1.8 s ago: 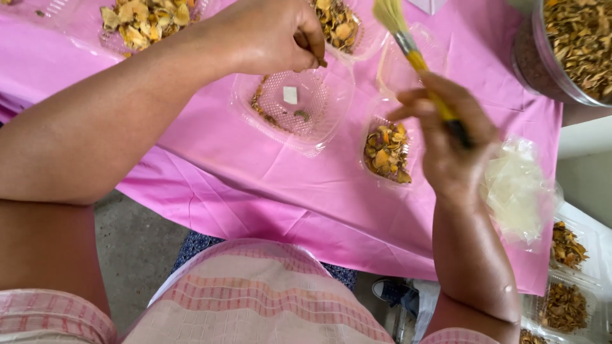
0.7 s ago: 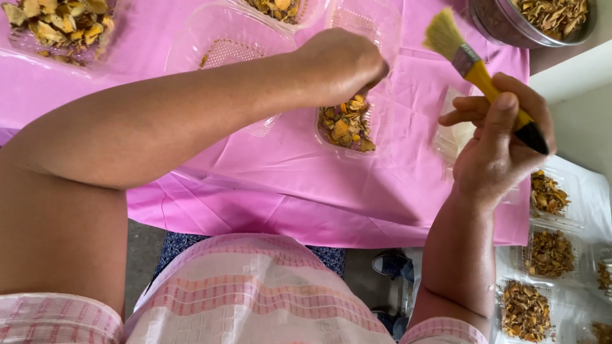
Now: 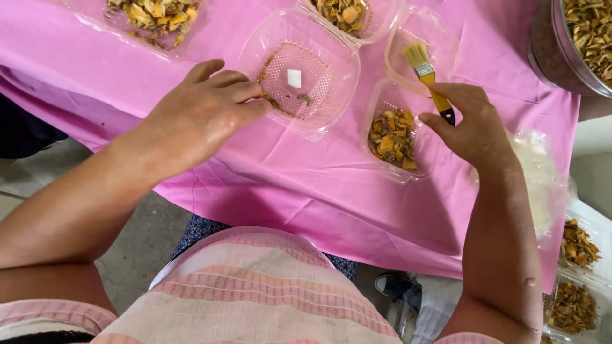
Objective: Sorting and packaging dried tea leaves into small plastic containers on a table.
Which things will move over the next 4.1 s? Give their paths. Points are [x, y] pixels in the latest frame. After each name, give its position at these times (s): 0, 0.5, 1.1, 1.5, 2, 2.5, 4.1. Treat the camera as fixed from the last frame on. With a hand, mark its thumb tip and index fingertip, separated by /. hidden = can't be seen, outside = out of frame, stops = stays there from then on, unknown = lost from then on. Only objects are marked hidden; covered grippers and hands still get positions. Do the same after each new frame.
yellow-handled paintbrush: [430, 81] [461, 93] stops
small clear plastic bag: hidden hidden hidden [521, 181] outside [518, 90] [490, 72]
left hand: [242, 119]/[265, 110] [245, 99]/[260, 99] [231, 85]/[240, 80] [371, 141]/[391, 148] [438, 154]/[504, 154] [447, 142]/[565, 39] [444, 105]/[536, 14]
right hand: [424, 117]/[432, 86] [448, 129]/[464, 93] [520, 196]/[541, 175] [495, 206]/[514, 191] outside [580, 52]/[544, 44] [492, 81]/[499, 43]

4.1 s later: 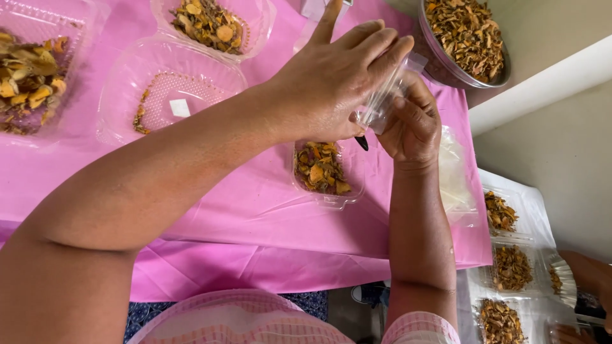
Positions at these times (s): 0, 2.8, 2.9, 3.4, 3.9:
small clear plastic bag: [389, 93] [353, 118] [360, 122] [348, 106] [349, 108]
pinch of dried tea leaves: hidden hidden [344, 166] [361, 150] [377, 120]
left hand: [359, 128]/[410, 40] [325, 105]/[339, 106] [330, 107]/[338, 104] [316, 125]/[350, 87] [320, 137]/[349, 93]
right hand: [393, 99]/[389, 66] [354, 164]/[347, 140] [346, 178]/[334, 147] [360, 153]/[359, 142] [372, 125]/[385, 109]

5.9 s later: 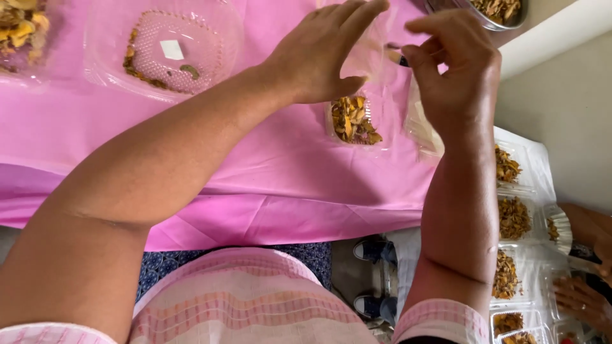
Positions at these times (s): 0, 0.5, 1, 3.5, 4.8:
small clear plastic bag: [373, 50] [361, 36] hidden hidden [367, 28]
pinch of dried tea leaves: hidden [342, 104] [363, 88] hidden hidden
pinch of dried tea leaves: hidden hidden hidden [356, 79] [378, 27]
left hand: [363, 80]/[385, 0] [357, 55]/[361, 29] unknown
right hand: [418, 44]/[419, 30] [346, 118]/[333, 91] [362, 87]/[360, 71] [355, 75]/[354, 59] [396, 1]/outside

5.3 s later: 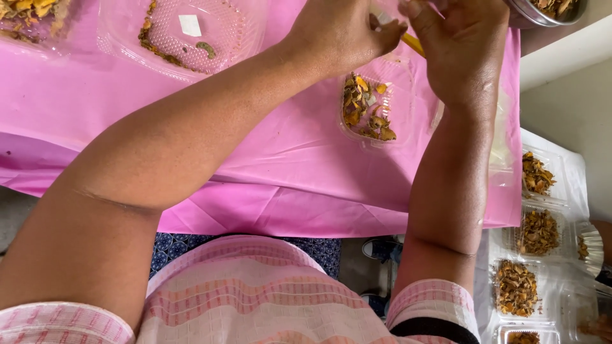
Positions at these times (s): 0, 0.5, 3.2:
small clear plastic bag: [388, 13] [380, 8] [389, 45]
left hand: [402, 26]/[372, 28] [382, 0]/[354, 9] [389, 55]/[386, 49]
right hand: outside [353, 117]/[339, 87] [388, 51]/[389, 46]

